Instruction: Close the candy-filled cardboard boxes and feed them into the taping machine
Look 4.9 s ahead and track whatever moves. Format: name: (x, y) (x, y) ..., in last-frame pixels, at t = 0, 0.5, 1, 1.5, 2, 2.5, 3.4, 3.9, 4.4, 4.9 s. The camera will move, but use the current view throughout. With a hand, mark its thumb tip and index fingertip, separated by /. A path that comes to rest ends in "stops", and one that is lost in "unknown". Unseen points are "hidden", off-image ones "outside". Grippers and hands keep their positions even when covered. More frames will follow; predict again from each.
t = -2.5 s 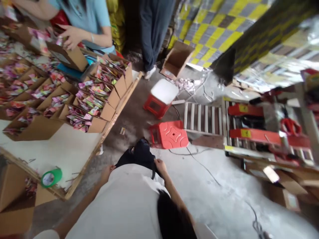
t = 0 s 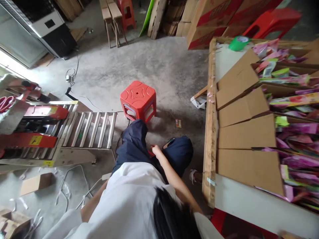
candy-filled cardboard box: (264, 173) (264, 173) (264, 173) (272, 175) (257, 199) (175, 127) (105, 124) (107, 128) (99, 129) (101, 129)

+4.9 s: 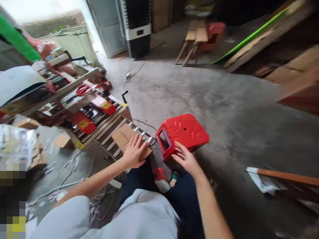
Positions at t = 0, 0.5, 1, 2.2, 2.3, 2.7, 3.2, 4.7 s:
candy-filled cardboard box: (130, 141) (92, 114) hidden hidden hidden hidden hidden hidden
candy-filled cardboard box: hidden hidden hidden (136, 135) (130, 137) (132, 139) (129, 146) (133, 146)
left hand: (144, 164)/(146, 142) (106, 120)/(101, 110) (222, 207)/(227, 194) unknown
right hand: (171, 155)/(173, 143) (175, 174)/(173, 166) unknown

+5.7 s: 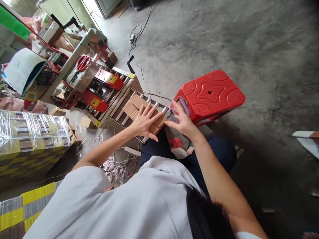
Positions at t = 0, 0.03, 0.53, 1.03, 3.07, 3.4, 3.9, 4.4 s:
candy-filled cardboard box: (144, 114) (144, 114) (107, 94) hidden hidden hidden hidden hidden
candy-filled cardboard box: hidden hidden hidden hidden (134, 111) (135, 113) (137, 115) (140, 116)
left hand: (159, 139)/(162, 113) (159, 137)/(162, 113) (113, 99)/(112, 87) unknown
right hand: (164, 120)/(167, 102) (168, 120)/(172, 103) (185, 131)/(188, 123) (232, 200)/(235, 189) (149, 124)/(147, 110) (136, 126)/(138, 112) (131, 121)/(132, 121) (143, 121)/(136, 120)

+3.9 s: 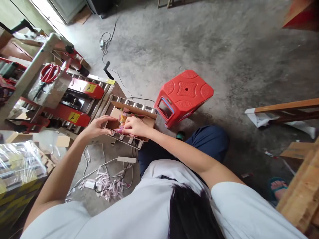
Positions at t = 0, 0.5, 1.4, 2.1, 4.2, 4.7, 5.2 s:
candy-filled cardboard box: outside outside outside outside outside outside (224, 158)
left hand: (113, 134)/(116, 120) (122, 121)/(114, 112) (128, 120)/(129, 112) (133, 131)/(127, 115) (199, 123)/(208, 106) outside unknown
right hand: (122, 130)/(123, 130) (136, 127)/(128, 128) (131, 118)/(129, 121) (135, 138)/(133, 119) outside unknown

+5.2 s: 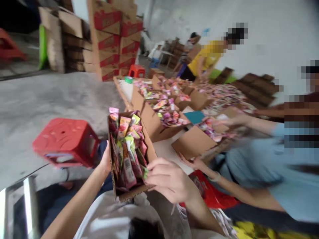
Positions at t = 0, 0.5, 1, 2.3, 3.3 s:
candy-filled cardboard box: (130, 154) outside outside outside outside
right hand: (152, 186)/(147, 187) (19, 200)/(20, 212) outside outside outside

